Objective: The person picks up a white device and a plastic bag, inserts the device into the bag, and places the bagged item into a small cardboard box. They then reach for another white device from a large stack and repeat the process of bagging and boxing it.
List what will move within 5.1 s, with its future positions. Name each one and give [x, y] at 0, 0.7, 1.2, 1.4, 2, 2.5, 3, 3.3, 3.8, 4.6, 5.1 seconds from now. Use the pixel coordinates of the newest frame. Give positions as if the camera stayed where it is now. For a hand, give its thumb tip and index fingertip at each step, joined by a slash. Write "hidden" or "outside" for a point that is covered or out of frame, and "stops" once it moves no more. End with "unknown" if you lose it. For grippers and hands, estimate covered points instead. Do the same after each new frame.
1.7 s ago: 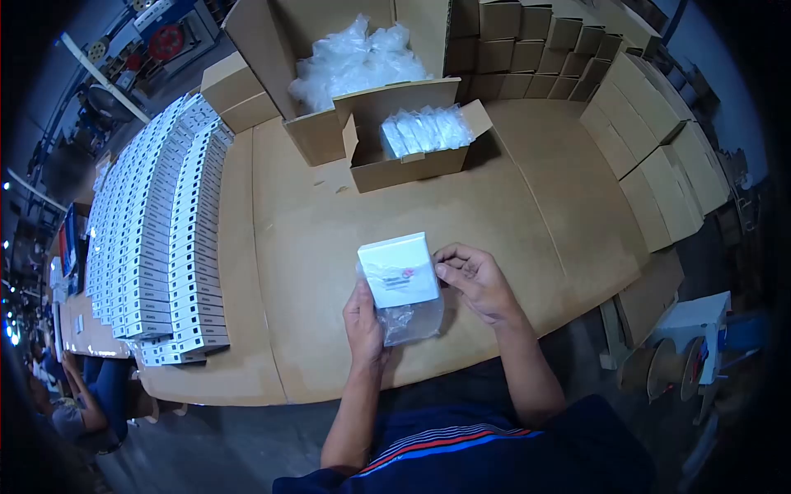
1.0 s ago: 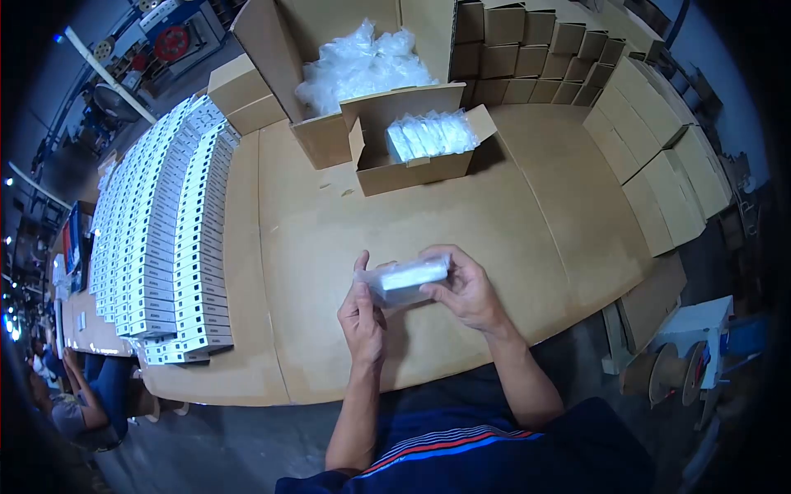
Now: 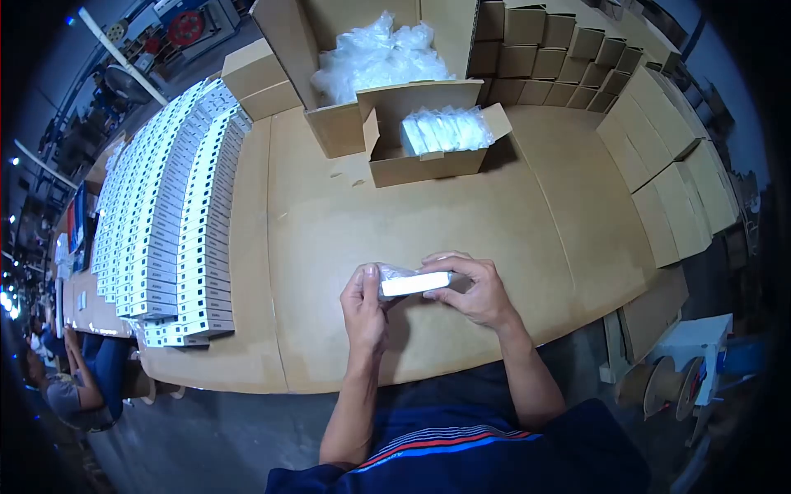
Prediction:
white device in clear plastic bag: [414, 283] [420, 274] [422, 176] [415, 127] [399, 125] [399, 133] hidden hidden hidden [403, 136] [403, 136]
white square device: hidden hidden hidden hidden hidden hidden hidden [200, 90] [201, 94] [411, 8] outside
left hand: [372, 267]/[384, 259] [406, 283]/[412, 268] [383, 220]/[365, 179] [385, 198]/[378, 157] [383, 200]/[359, 156] [383, 200]/[358, 157] [218, 147]/[196, 125] [206, 98]/[202, 82] [205, 109]/[203, 102] [363, 71]/[359, 71] [389, 44]/[383, 42]
right hand: [430, 297]/[425, 272] [442, 283]/[440, 262] [451, 198]/[459, 188] [429, 154]/[438, 142] [403, 149]/[405, 139] [405, 147]/[409, 144] [319, 141]/[308, 111] [228, 119]/[221, 95] [226, 104]/[223, 83] [424, 31]/[403, 29] [422, 15]/[413, 5]

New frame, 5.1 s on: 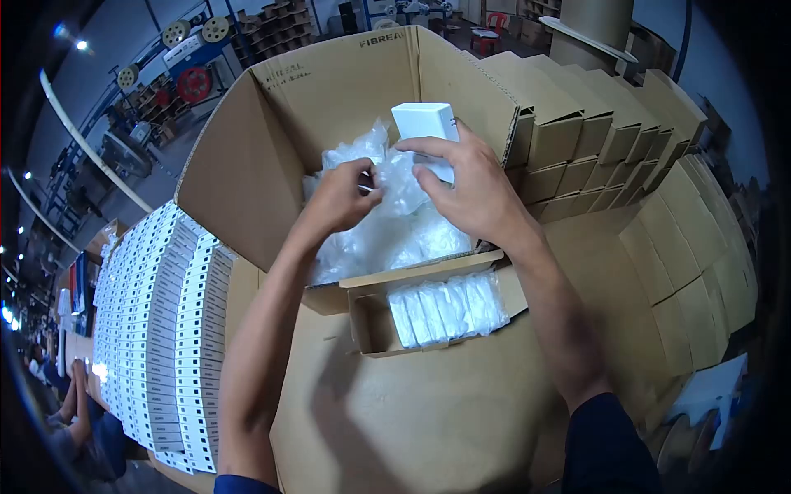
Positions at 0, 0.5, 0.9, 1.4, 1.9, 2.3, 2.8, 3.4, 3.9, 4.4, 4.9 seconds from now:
white square device: [426, 133] [408, 202] [448, 433] [441, 463] [461, 464] [461, 459] [459, 456] [446, 472] [458, 469] [472, 474] [411, 489]
clear plastic bag: [388, 179] [350, 262] [370, 453] [408, 493] [410, 475] [423, 490] [410, 477] outside [402, 477] [407, 480] [409, 483]
left hand: [381, 192]/[373, 184] [293, 241]/[298, 234] [339, 434]/[347, 427] [351, 475]/[369, 482] [401, 481]/[396, 473] [387, 480]/[404, 482] [359, 481]/[351, 466] [407, 487]/[399, 485] [380, 492]/[352, 449] outside/[391, 471] outside/[394, 472]
right hand: [421, 169]/[408, 146] [404, 237]/[410, 243] [413, 462]/[430, 441] [451, 469]/[439, 478] [450, 490]/[445, 457] [462, 475]/[448, 465] [437, 479]/[447, 468] [436, 493]/[443, 481] [442, 486]/[448, 477] [480, 481]/[524, 441] [441, 490]/[468, 472]

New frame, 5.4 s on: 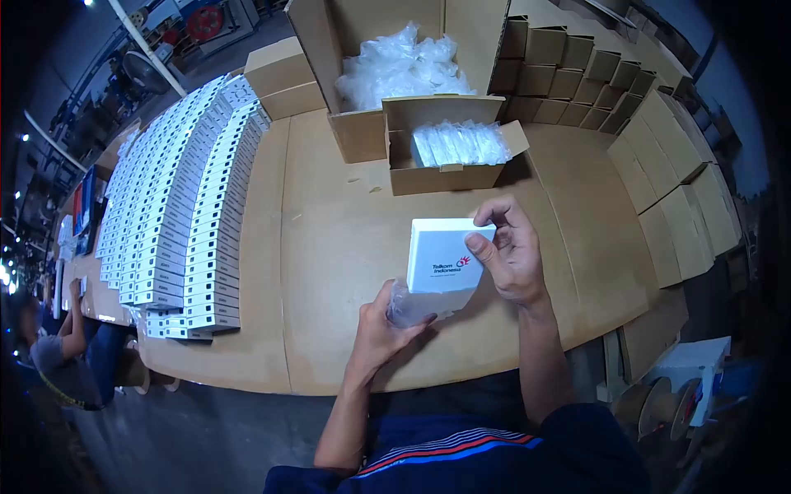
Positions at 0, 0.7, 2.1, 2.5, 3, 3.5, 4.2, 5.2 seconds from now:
white square device: [447, 258] [418, 278] [421, 291] [418, 287] [426, 289] [423, 266] [414, 136] hidden
clear plastic bag: [429, 301] [421, 299] [420, 287] [415, 281] [421, 289] [418, 267] [411, 133] hidden
left hand: [432, 317]/[415, 284] [389, 292]/[406, 278] [391, 282]/[405, 278] [382, 277]/[395, 282] [410, 297]/[403, 264] [411, 278]/[405, 247] [398, 210]/[388, 168] [226, 97]/[222, 77]
right hand: [466, 241]/[476, 223] [433, 247]/[437, 234] [448, 285]/[444, 278] [431, 304]/[423, 285] [440, 299]/[438, 280] [449, 275]/[445, 257] [413, 152]/[420, 143] [281, 138]/[271, 115]

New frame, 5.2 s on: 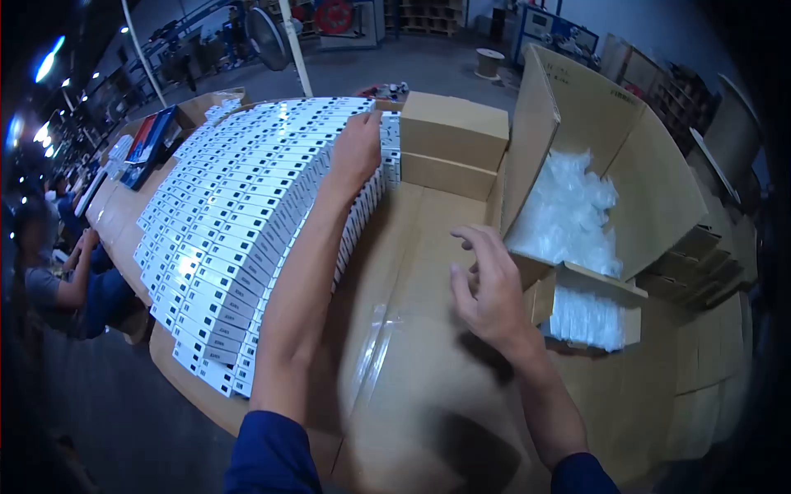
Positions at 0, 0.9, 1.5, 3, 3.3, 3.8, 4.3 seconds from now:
white square device: [382, 127] [378, 129] [472, 242] [628, 194] [644, 192] [628, 290] [593, 451]
clear plastic bag: hidden hidden hidden [594, 194] [590, 179] [599, 337] [534, 467]
left hand: [376, 140]/[380, 111] [370, 131]/[377, 119] [457, 291]/[451, 276] [590, 195]/[574, 174] [583, 178]/[571, 181] [591, 336]/[583, 334] [510, 463]/[505, 467]
right hand: [459, 269]/[460, 234] [416, 161]/[422, 138] [477, 264]/[463, 252] [616, 207]/[614, 204] [623, 201]/[626, 194] [615, 321]/[610, 314] [593, 468]/[580, 454]

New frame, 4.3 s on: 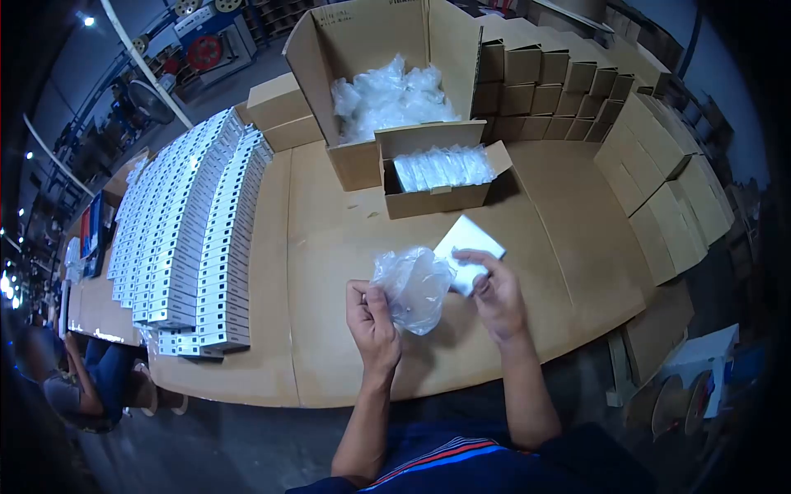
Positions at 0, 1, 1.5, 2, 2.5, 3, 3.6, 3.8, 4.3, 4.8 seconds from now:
white square device: [468, 252] [463, 274] [467, 273] [465, 285] [465, 276] [457, 276] [480, 268] [468, 279] [445, 273] [427, 283]
clear plastic bag: [412, 288] [427, 299] [439, 300] [427, 318] [406, 293] [409, 298] [414, 316] [413, 317] [409, 315] [418, 312]
left hand: [373, 284]/[381, 296] [385, 293]/[381, 312] [428, 298]/[414, 293] [410, 287]/[398, 292] [409, 302]/[405, 303] [419, 310]/[399, 290] [428, 323]/[401, 302] [428, 322]/[403, 303] [427, 321]/[395, 297] [428, 324]/[415, 301]
right hand: [474, 266]/[460, 263] [448, 299]/[452, 301] [449, 300]/[459, 296] [453, 317]/[459, 310] [451, 301]/[453, 299] [445, 301]/[445, 301] [493, 296]/[489, 289] [486, 300]/[477, 297] [432, 310]/[451, 288] [440, 319]/[430, 287]

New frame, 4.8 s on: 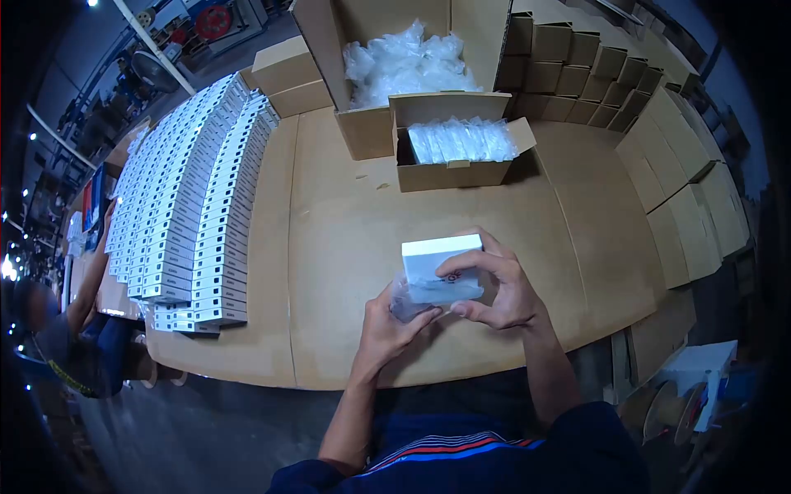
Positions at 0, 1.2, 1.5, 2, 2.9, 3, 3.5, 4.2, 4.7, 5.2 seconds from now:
white square device: [441, 268] [420, 291] [422, 289] [431, 292] [429, 290] [434, 288] [439, 256] [399, 123] [395, 137] [401, 143]
clear plastic bag: [428, 298] [416, 287] [419, 284] [429, 287] [425, 287] [430, 288] [436, 257] [399, 120] [396, 134] [401, 140]
left hand: [437, 310]/[424, 284] [375, 280]/[381, 251] [383, 278]/[385, 250] [400, 278]/[418, 276] [398, 283]/[379, 248] [418, 296]/[409, 258] [417, 265]/[414, 230] [401, 193]/[383, 157] [394, 197]/[381, 158] [370, 245]/[354, 205]
right hand: [453, 309]/[445, 273] [451, 281]/[451, 273] [451, 272]/[453, 269] [454, 276]/[462, 263] [441, 303]/[438, 281] [446, 301]/[443, 278] [463, 265]/[461, 248] [409, 135]/[414, 123] [399, 161]/[403, 150] [412, 196]/[402, 159]

